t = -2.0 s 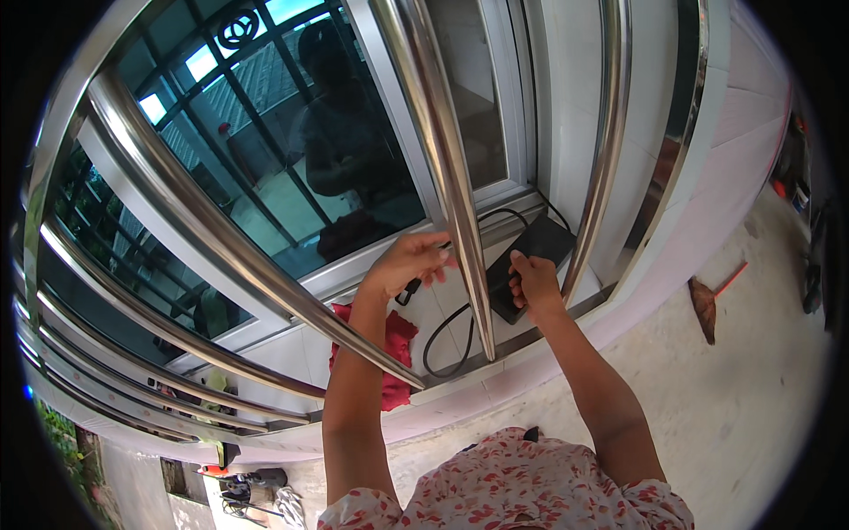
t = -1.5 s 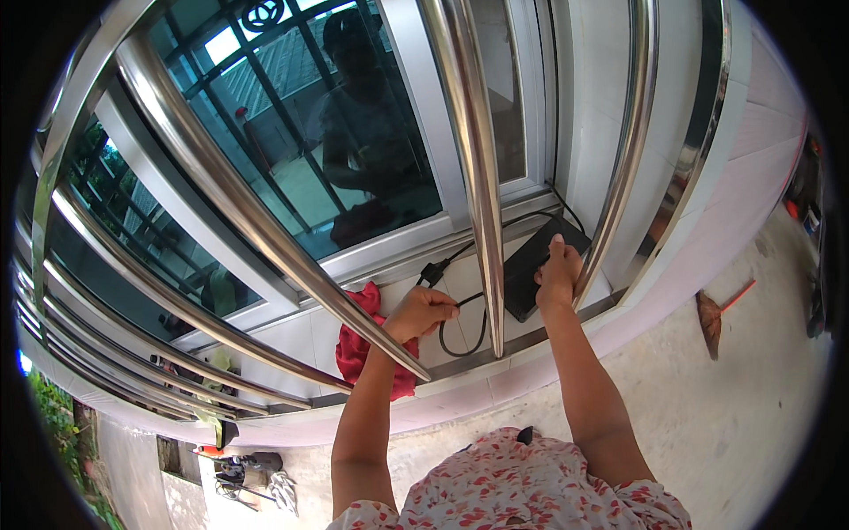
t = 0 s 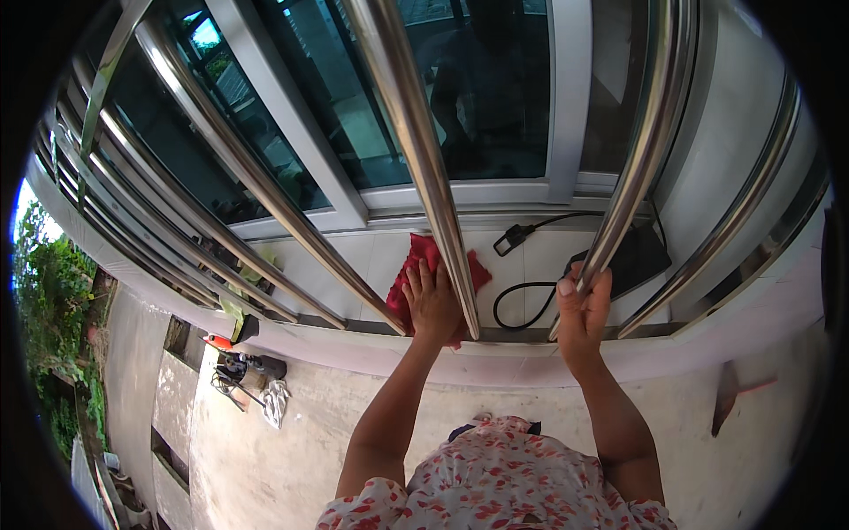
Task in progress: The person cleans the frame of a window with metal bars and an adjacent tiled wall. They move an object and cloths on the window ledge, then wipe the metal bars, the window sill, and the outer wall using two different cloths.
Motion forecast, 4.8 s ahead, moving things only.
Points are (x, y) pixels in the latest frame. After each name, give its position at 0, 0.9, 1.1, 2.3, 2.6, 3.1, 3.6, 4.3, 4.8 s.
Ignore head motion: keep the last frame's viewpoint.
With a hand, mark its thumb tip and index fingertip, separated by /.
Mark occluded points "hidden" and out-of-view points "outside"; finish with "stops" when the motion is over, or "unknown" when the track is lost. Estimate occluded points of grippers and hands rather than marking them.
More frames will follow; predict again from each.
red cloth: (431, 278) (423, 402) (402, 418) (312, 272) (376, 272) (319, 253) (344, 302) (351, 304) (369, 349)
left hand: (456, 283)/(437, 259) (413, 397)/(415, 389) (386, 413)/(392, 405) (328, 287)/(321, 271) (387, 281)/(384, 262) (340, 268)/(319, 254) (355, 320)/(345, 297) (352, 315)/(355, 304) (363, 368)/(361, 354)
right hand: (562, 282)/(571, 275) (570, 278)/(570, 264) (567, 280)/(571, 261) (393, 273)/(402, 284) (393, 272)/(401, 285) (389, 277)/(398, 291) (389, 278)/(399, 291) (385, 275)/(402, 293) (379, 272)/(400, 293)

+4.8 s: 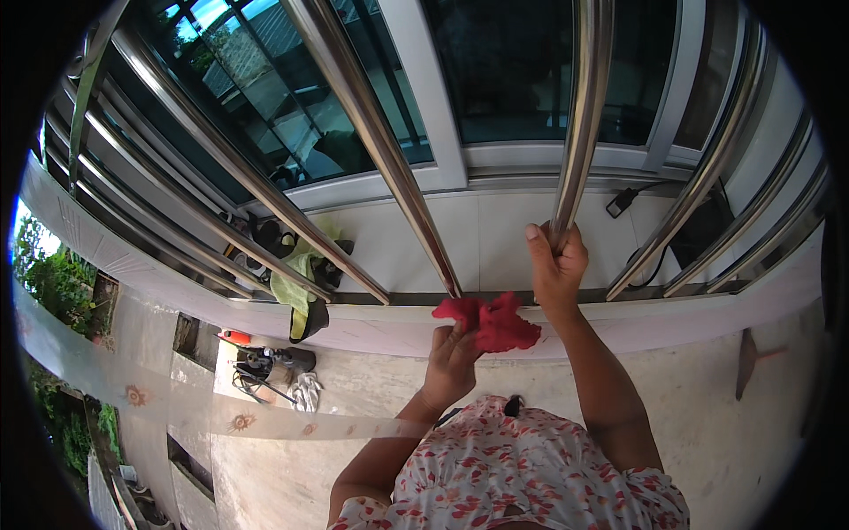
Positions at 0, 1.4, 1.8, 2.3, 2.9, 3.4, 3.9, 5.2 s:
red cloth: (490, 323) (532, 343) (551, 356) (568, 272) (572, 344) (647, 306) (546, 309) (543, 288)
left hand: (479, 347)/(478, 331) (517, 334)/(534, 326) (483, 322)/(488, 317) (445, 230)/(446, 236) (441, 226)/(444, 242) (435, 226)/(438, 245) (437, 225)/(441, 243) (454, 236)/(454, 240)
right hand: (530, 227)/(553, 251) (585, 348)/(584, 338) (586, 347)/(575, 335) (545, 279)/(563, 260) (600, 341)/(590, 331) (653, 294)/(649, 293) (522, 309)/(526, 310) (526, 285)/(535, 259)

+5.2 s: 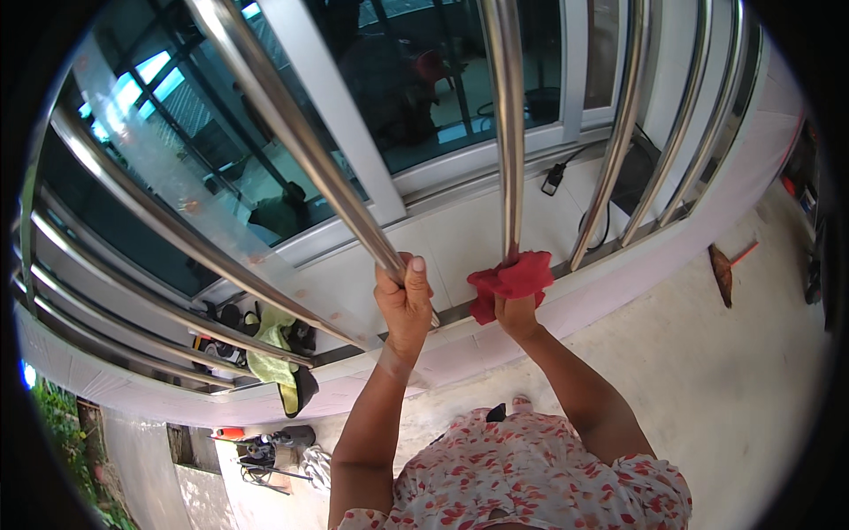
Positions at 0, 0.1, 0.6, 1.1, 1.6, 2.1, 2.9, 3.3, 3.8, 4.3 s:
red cloth: (511, 282) (512, 283) (551, 294) (342, 162) (437, 309) (525, 298) (548, 138) (533, 253) (564, 308) (371, 407)
left hand: (415, 260)/(414, 265) (396, 283)/(383, 274) (315, 276)/(320, 294) (319, 277)/(322, 293) (315, 278)/(316, 293) (315, 277)/(305, 289) (309, 275)/(309, 294) (309, 277)/(312, 293) (318, 277)/(322, 292) (346, 391)/(347, 351)
right hand: (494, 285)/(494, 259) (500, 281)/(494, 267) (508, 291)/(512, 281) (315, 176)/(329, 135) (416, 316)/(415, 297) (527, 319)/(543, 277) (515, 161)/(513, 145) (508, 268)/(506, 258) (574, 335)/(545, 292) (373, 405)/(363, 393)

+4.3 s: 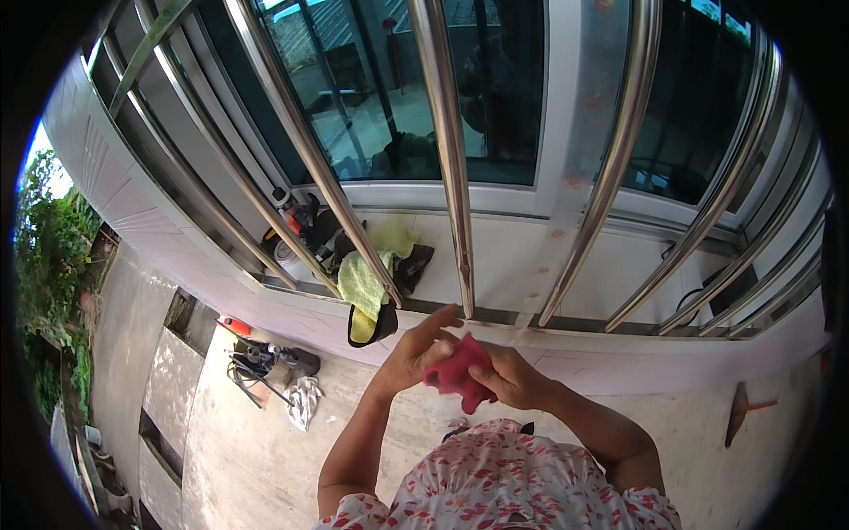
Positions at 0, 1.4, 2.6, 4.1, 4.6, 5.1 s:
red cloth: (460, 371) (463, 266) (355, 382) (361, 281) (408, 269) (363, 275)
yellow cloth with dark grey backing: (367, 313) (367, 313) (367, 313) (393, 185) (492, 257) (481, 253)
pale green cloth: (369, 269) (369, 269) (376, 275) (445, 224) hidden hidden
left hand: (451, 346)/(455, 309) (470, 266)/(459, 257) (342, 373)/(339, 359) (368, 232)/(368, 224) (436, 254)/(446, 241) (337, 224)/(347, 235)
right hand: (469, 370)/(458, 355) (479, 265)/(474, 263) (380, 281)/(392, 256) (438, 244)/(444, 234) (430, 327)/(428, 315) (599, 329)/(583, 298)

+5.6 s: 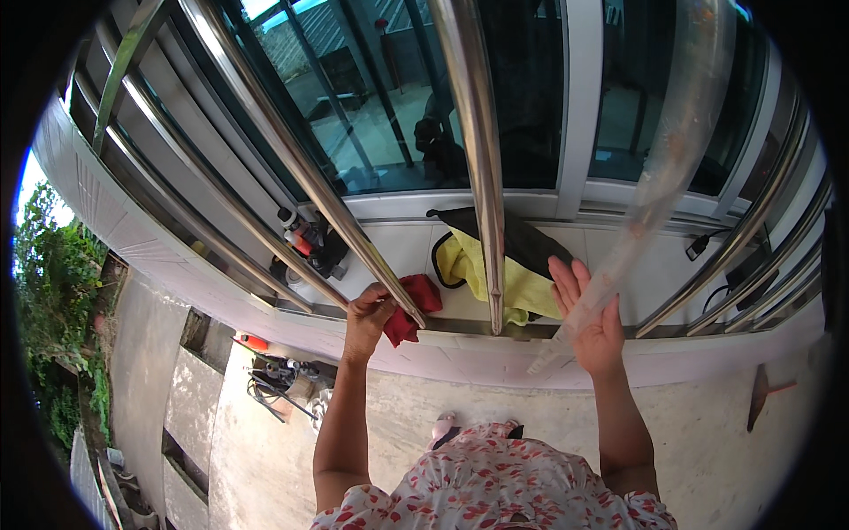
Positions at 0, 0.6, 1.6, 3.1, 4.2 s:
red cloth: (410, 306) (418, 301) (430, 258) (386, 363) (392, 343)
yellow cloth with dark grey backing: (504, 268) (499, 256) (547, 248) stops
left hand: (391, 298)/(400, 288) (404, 291)/(413, 277) (450, 255)/(452, 242) (395, 356)/(394, 356) (366, 346)/(368, 327)
right hand: (618, 299)/(573, 258) (503, 291)/(498, 269) (549, 281)/(561, 256) (541, 275)/(562, 251) (544, 276)/(560, 250)

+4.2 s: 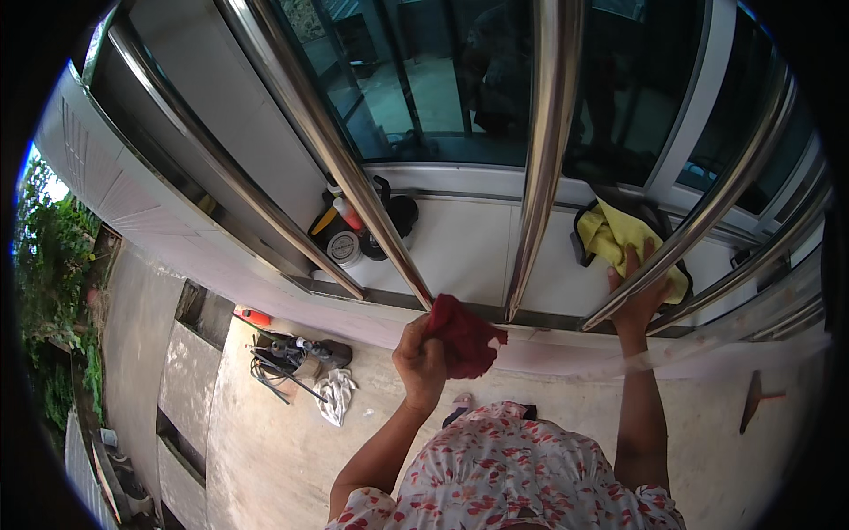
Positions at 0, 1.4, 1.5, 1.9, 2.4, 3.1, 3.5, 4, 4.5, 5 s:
red cloth: (463, 337) (458, 275) (459, 283) (470, 347) (495, 283) (545, 295) (525, 295) (528, 351) (537, 297) (493, 366)
left hand: (431, 340)/(435, 319) (481, 291)/(473, 279) (481, 298)/(472, 293) (469, 327)/(462, 320) (494, 309)/(509, 292) (537, 331)/(554, 303) (550, 319)/(553, 307) (524, 355)/(527, 338) (563, 323)/(564, 314) (490, 358)/(490, 348)

